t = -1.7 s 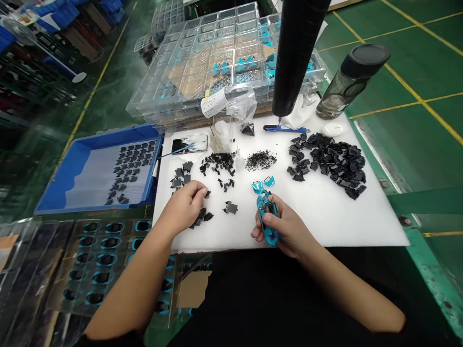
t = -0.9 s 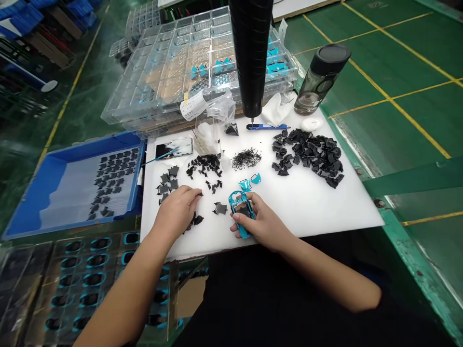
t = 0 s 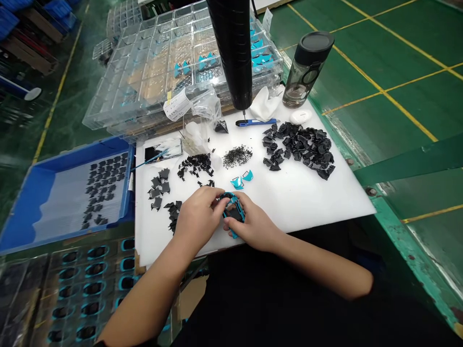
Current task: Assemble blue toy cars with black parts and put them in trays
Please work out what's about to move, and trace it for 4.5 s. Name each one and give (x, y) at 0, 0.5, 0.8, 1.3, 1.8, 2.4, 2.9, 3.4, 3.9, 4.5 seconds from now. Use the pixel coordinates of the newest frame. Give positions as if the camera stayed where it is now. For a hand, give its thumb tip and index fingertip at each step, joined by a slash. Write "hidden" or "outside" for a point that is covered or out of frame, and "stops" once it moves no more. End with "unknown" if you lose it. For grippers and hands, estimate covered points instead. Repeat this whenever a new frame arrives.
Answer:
blue toy car body: (233, 212) (241, 218) (244, 218) (240, 216) (239, 216) (238, 217) (242, 214) stops
white glue bottle: hidden hidden hidden (185, 181) (204, 197) (206, 199) (191, 204) (200, 203) (136, 194) (160, 131)
left hand: (225, 197)/(225, 195) (216, 185)/(218, 184) (216, 163)/(211, 153) (191, 182)/(184, 179) (212, 203)/(208, 190) (216, 204)/(211, 192) (200, 211)/(196, 196) (213, 210)/(208, 198) (151, 192)/(142, 188) (175, 128)/(172, 131)
right hand: (226, 218)/(224, 199) (232, 198)/(228, 197) (233, 197)/(231, 195) (231, 197)/(230, 199) (232, 198)/(228, 199) (232, 199)/(228, 199) (234, 195)/(232, 194) (234, 194)/(231, 194) (234, 194)/(232, 195) (232, 198)/(231, 197)

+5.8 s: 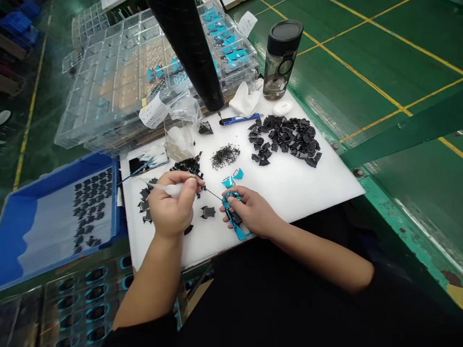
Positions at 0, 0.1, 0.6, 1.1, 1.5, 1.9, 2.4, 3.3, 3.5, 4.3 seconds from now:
blue toy car body: (236, 216) (236, 215) (237, 215) (238, 215) (238, 215) (243, 216) (254, 208) (250, 207) (251, 206) (253, 203)
white glue bottle: (172, 190) (178, 188) (99, 181) (106, 137) (169, 161) hidden hidden hidden hidden hidden
thin blue brush: (136, 171) (136, 171) (136, 171) (136, 171) (136, 171) (136, 171) (136, 171) (114, 162) (99, 172) (184, 195)
left hand: (194, 178)/(194, 180) (194, 177)/(195, 179) (128, 156)/(130, 156) (120, 124)/(127, 127) (174, 158)/(177, 157) (205, 161)/(202, 160) (161, 168)/(154, 164) (93, 166)/(99, 164) (73, 174)/(78, 173) (158, 195)/(167, 191)
right hand: (227, 198)/(223, 197) (227, 198)/(223, 198) (227, 196)/(224, 197) (227, 195)/(225, 196) (228, 195)/(225, 195) (232, 194)/(230, 194) (242, 186)/(240, 183) (234, 197)/(240, 184) (237, 194)/(242, 183) (251, 180)/(230, 187)

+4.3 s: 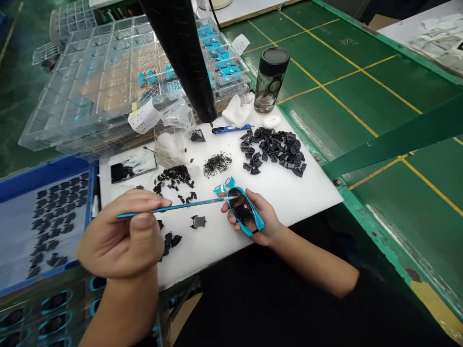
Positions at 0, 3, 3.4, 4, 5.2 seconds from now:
blue toy car body: (245, 211) (242, 213) (254, 202) (261, 204) (260, 208)
thin blue brush: (177, 206) (88, 170) (103, 179) (115, 176) (115, 176)
left hand: (150, 207)/(160, 202) (48, 174)/(58, 178) (78, 197)/(76, 199) (186, 204)/(187, 201) (209, 199)/(212, 198)
right hand: (243, 188)/(222, 195) (241, 189)/(223, 193) (259, 182)/(237, 183) (263, 183)/(242, 184) (262, 185)/(242, 187)

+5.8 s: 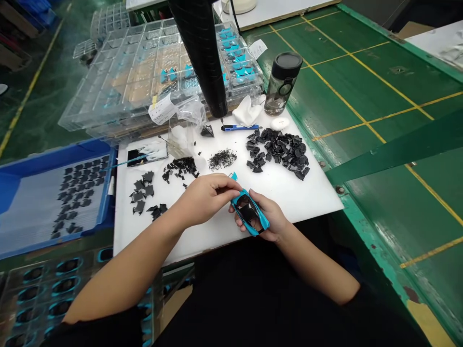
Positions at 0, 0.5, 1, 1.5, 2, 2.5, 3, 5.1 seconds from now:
blue toy car body: (249, 213) (248, 214) (241, 215) (239, 208) (237, 210) (237, 210) (231, 215) (243, 211)
black electric screwdriver: (199, 52) (199, 52) (199, 52) (199, 52) (199, 52) (199, 52) (199, 52) outside
left hand: (239, 192)/(243, 193) (237, 190)/(243, 194) (215, 182)/(217, 179) (183, 184)/(188, 186) (184, 191)/(186, 191) (198, 200)/(202, 194) (214, 206)/(222, 203) outside
right hand: (246, 188)/(234, 200) (245, 188)/(232, 201) (238, 190)/(221, 201) (238, 186)/(219, 190) (238, 188)/(218, 193) (237, 188)/(217, 193) (230, 191)/(216, 207) (246, 200)/(236, 201)

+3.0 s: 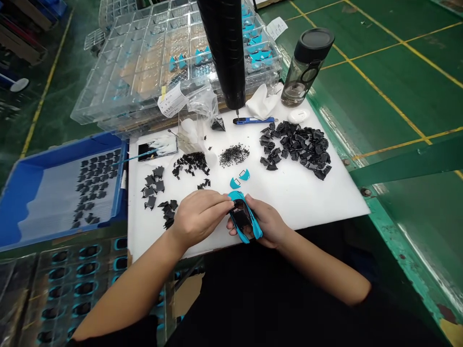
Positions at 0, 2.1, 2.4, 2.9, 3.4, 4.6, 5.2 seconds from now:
blue toy car body: (244, 217) (257, 214) (257, 211) (257, 207) (256, 206) (256, 208) (249, 209)
black electric screwdriver: (224, 48) outside (151, 3) (162, 111) (162, 107) (177, 114) (106, 102)
right hand: (244, 192)/(228, 208) (261, 203)/(249, 202) (262, 198)/(247, 201) (263, 195)/(249, 196) (262, 195)/(251, 196) (261, 197)/(250, 197) (241, 215)/(241, 200)

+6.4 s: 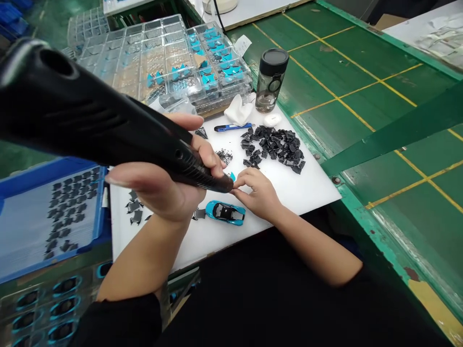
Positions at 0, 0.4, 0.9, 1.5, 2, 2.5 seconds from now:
blue toy car body: (226, 212) (226, 212) (226, 212) (229, 209) (231, 215) (236, 219)
black electric screwdriver: (116, 125) (98, 116) (113, 96) (173, 6) stops
right hand: (229, 189)/(232, 189) (230, 189)/(235, 190) (240, 197)/(244, 181) (225, 216)/(231, 198) (227, 226)/(231, 204) (231, 233)/(231, 213)

